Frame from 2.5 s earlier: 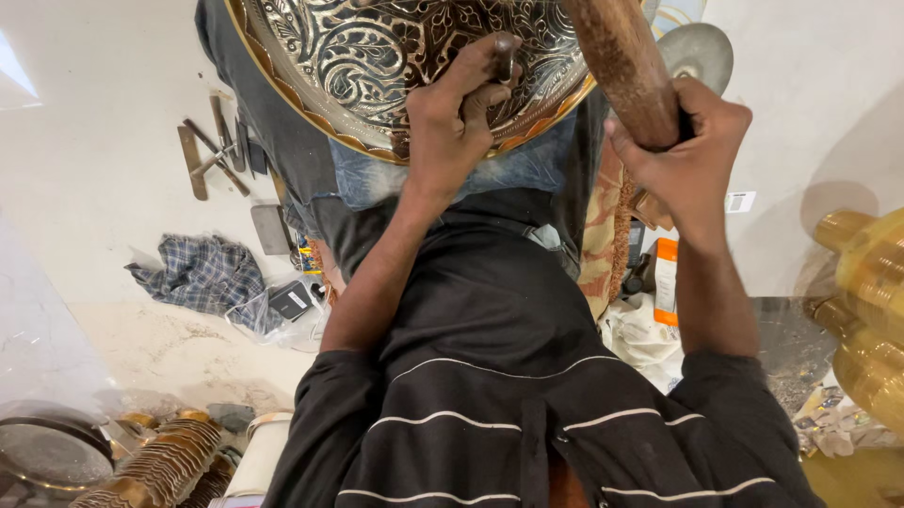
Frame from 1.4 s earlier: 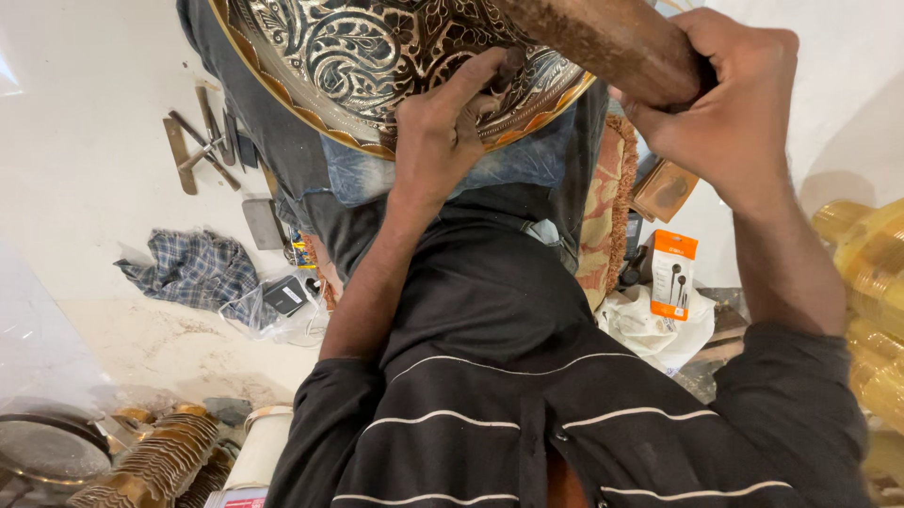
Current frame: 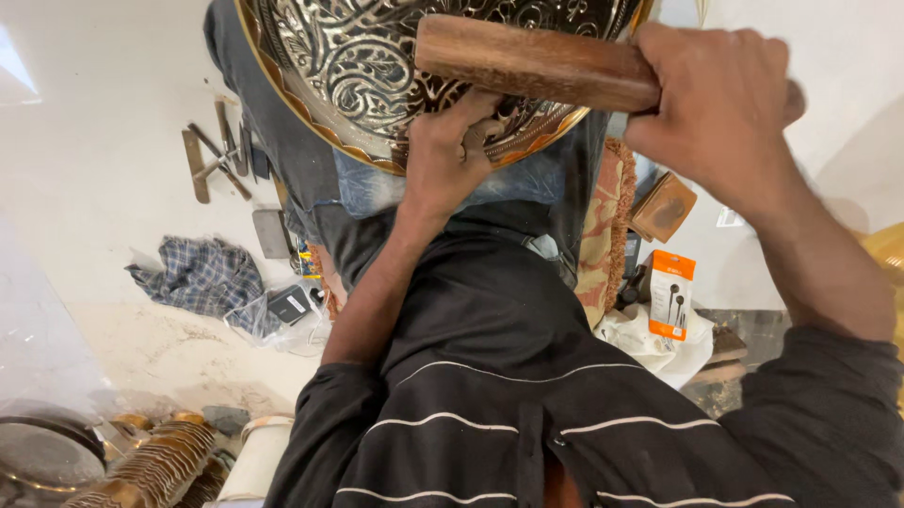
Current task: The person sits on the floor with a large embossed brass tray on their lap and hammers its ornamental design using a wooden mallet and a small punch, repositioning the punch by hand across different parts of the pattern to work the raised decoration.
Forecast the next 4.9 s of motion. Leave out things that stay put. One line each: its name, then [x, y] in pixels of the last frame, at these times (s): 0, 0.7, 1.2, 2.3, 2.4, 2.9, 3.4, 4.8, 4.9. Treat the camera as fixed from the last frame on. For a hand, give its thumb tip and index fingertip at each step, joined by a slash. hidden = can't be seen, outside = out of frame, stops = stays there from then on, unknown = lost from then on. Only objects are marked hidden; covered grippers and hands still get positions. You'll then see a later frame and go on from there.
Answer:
wooden mallet stick: [600, 73] [620, 90] [602, 43] outside outside outside [722, 43] [611, 117] [597, 34]
small metal punch: [487, 116] [479, 131] [499, 111] [478, 115] [479, 119] [491, 119] [483, 134] [472, 156] [486, 131]
left hand: [475, 122]/[497, 79] [466, 146]/[492, 81] [463, 140]/[492, 89] [465, 139]/[476, 92] [469, 138]/[482, 92] [466, 140]/[488, 102] [458, 151]/[477, 106] [457, 155]/[477, 107] [456, 158]/[479, 111]
right hand: [643, 115]/[653, 80] [659, 123]/[668, 92] [633, 122]/[653, 93] outside outside outside [619, 190]/[631, 151] [659, 148]/[667, 117] [644, 132]/[676, 109]

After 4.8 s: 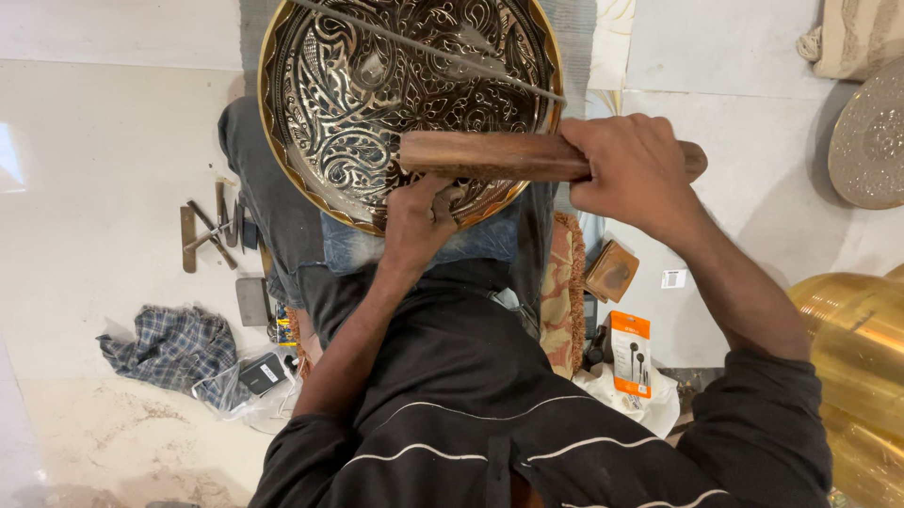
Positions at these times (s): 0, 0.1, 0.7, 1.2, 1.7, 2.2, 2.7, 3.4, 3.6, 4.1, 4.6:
wooden mallet stick: [548, 157] [532, 103] [550, 161] [562, 160] [554, 148] [554, 152] [574, 158] [568, 154] [558, 117] [568, 148] [588, 100]
small metal punch: [452, 190] [462, 172] [454, 182] [456, 186] [465, 173] [466, 173] [460, 184] [467, 171] stops
right hand: [583, 177]/[584, 155] [570, 164]/[587, 148] [582, 194]/[582, 167] [590, 182]/[594, 158] [585, 176]/[593, 161] [590, 190]/[589, 163] [602, 182]/[601, 164] [598, 187]/[600, 165] [574, 172]/[587, 162] [595, 175]/[597, 155] [584, 166]/[595, 157]

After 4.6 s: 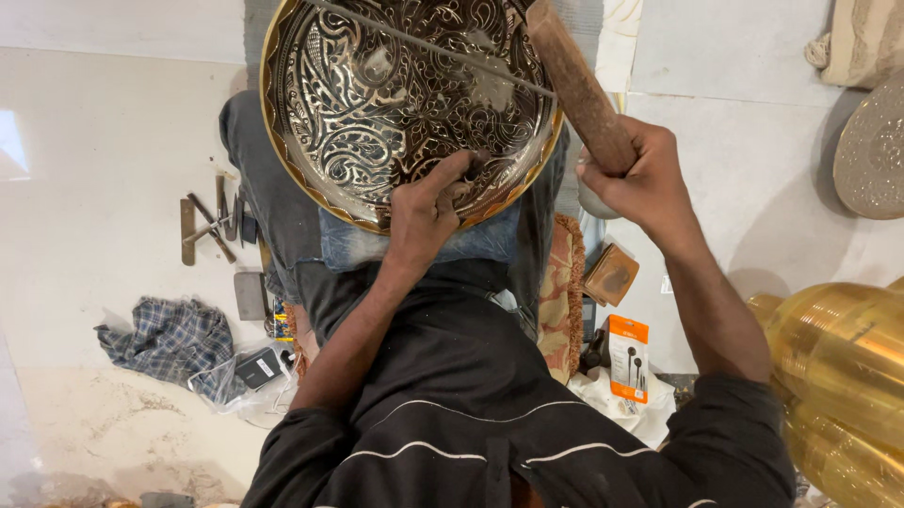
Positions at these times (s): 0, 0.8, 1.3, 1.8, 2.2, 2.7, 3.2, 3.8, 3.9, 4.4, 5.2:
wooden mallet stick: [589, 102] [568, 115] [574, 158] [584, 108] [589, 155] [595, 158] [590, 162] [595, 165] [587, 147] [581, 222] [588, 123]
small metal punch: [472, 167] [470, 168] [467, 173] [477, 166] [473, 169] [473, 173] [472, 175] [474, 169] [450, 166] [456, 140] [467, 172]
left hand: [447, 188]/[463, 152] [447, 184]/[465, 151] [452, 183]/[470, 151] [449, 185]/[467, 150] [447, 180]/[467, 147] [452, 182]/[470, 150] [451, 188]/[472, 151] [452, 187]/[468, 147] [440, 176]/[449, 141] [454, 171]/[451, 125] [443, 189]/[464, 158]
right hand: [584, 168]/[595, 159] [584, 175]/[596, 164] [589, 180]/[592, 163] [581, 170]/[596, 165] [610, 180]/[611, 162] [610, 181]/[617, 167] [610, 185]/[617, 172] [605, 190]/[614, 172] [573, 189]/[587, 181] [514, 254]/[527, 244] [551, 190]/[568, 182]

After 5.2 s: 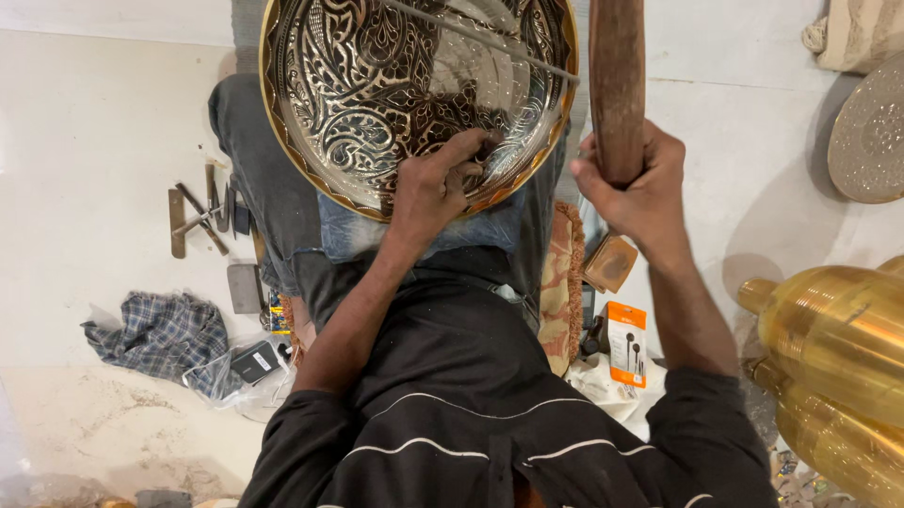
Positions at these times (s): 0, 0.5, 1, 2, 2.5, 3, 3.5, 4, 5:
wooden mallet stick: [617, 92] [560, 87] [574, 94] [560, 156] [542, 100] [551, 123] [583, 200] [545, 145] [541, 132]
small metal punch: [484, 148] [489, 140] [460, 126] [472, 154] [488, 138] [482, 139] [483, 126] [479, 157] [471, 150]
left hand: [459, 167]/[482, 133] [464, 163]/[481, 125] [464, 140]/[460, 107] [459, 168]/[481, 127] [459, 162]/[480, 112] [465, 145]/[481, 113] [468, 147]/[484, 109] [452, 170]/[480, 137] [448, 165]/[476, 123]
right hand: [577, 162]/[595, 154] [593, 155]/[604, 135] [567, 159]/[585, 147] [596, 188]/[599, 158] [584, 172]/[596, 151] [596, 168]/[602, 144] [521, 232]/[526, 232] [544, 204]/[561, 185] [584, 171]/[589, 150]

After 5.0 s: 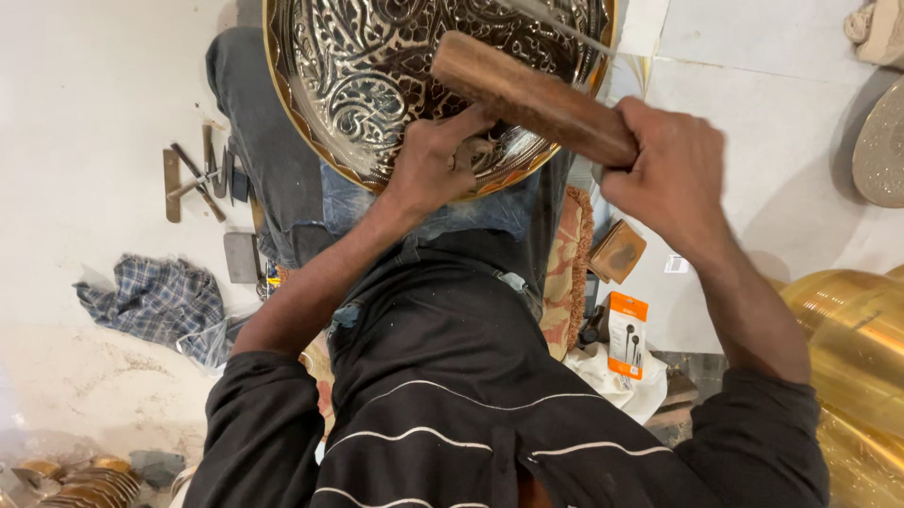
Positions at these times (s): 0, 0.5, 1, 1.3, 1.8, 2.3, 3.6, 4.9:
wooden mallet stick: [568, 116] [554, 98] [546, 106] [555, 94] [584, 142] [616, 159] [619, 146] [616, 151]
small metal punch: [489, 130] [500, 126] [495, 130] [494, 103] [518, 137] [504, 143] [515, 135] [515, 135]
left hand: [462, 145]/[496, 100] [467, 153]/[496, 104] [461, 156]/[491, 112] [476, 137]/[490, 94] [476, 155]/[515, 118] [480, 156]/[521, 122] [480, 151]/[519, 117] [485, 161]/[517, 119]
right hand: [611, 163]/[620, 139] [599, 161]/[605, 137] [587, 155]/[594, 131] [583, 162]/[593, 145] [585, 192]/[599, 180] [628, 183]/[639, 170] [630, 171]/[637, 153] [625, 182]/[640, 173]

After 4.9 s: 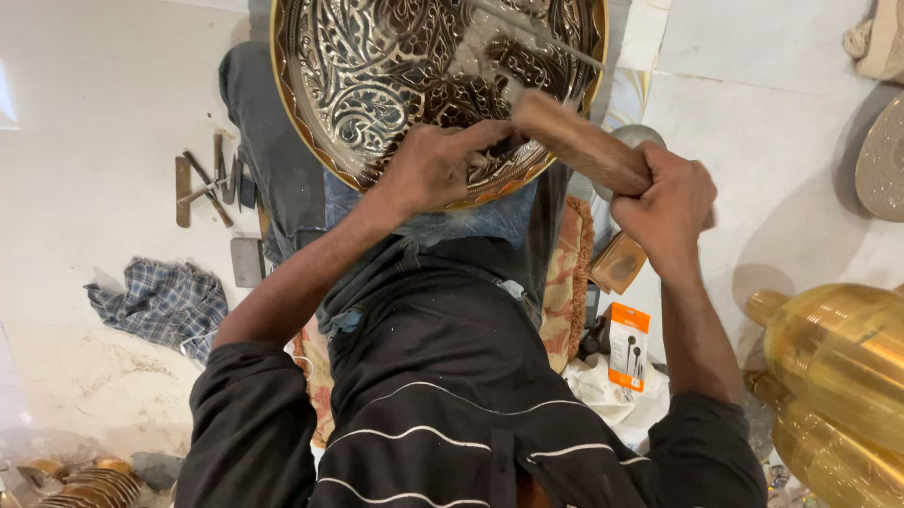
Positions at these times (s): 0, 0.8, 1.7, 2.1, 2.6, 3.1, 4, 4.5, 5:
wooden mallet stick: [607, 159] [606, 171] [647, 180] [612, 194] [656, 216] [660, 218] [609, 220] [587, 217] [572, 186]
small metal punch: [506, 143] [509, 145] [523, 159] [532, 165] [534, 169] [540, 169] [535, 175] [515, 133] [515, 163]
left hand: [477, 167]/[508, 126] [472, 161]/[512, 130] [487, 177]/[531, 144] [497, 180]/[545, 156] [485, 178]/[553, 158] [509, 184]/[560, 158] [494, 179]/[551, 164] [499, 153]/[525, 108] [464, 165]/[525, 145]
right hand: [617, 189]/[631, 181] [612, 192]/[621, 186] [601, 213]/[613, 217] [603, 226]/[615, 226] [598, 227]/[610, 217] [597, 224]/[612, 230] [589, 231]/[600, 230] [534, 242]/[545, 240] [533, 233]/[546, 225]

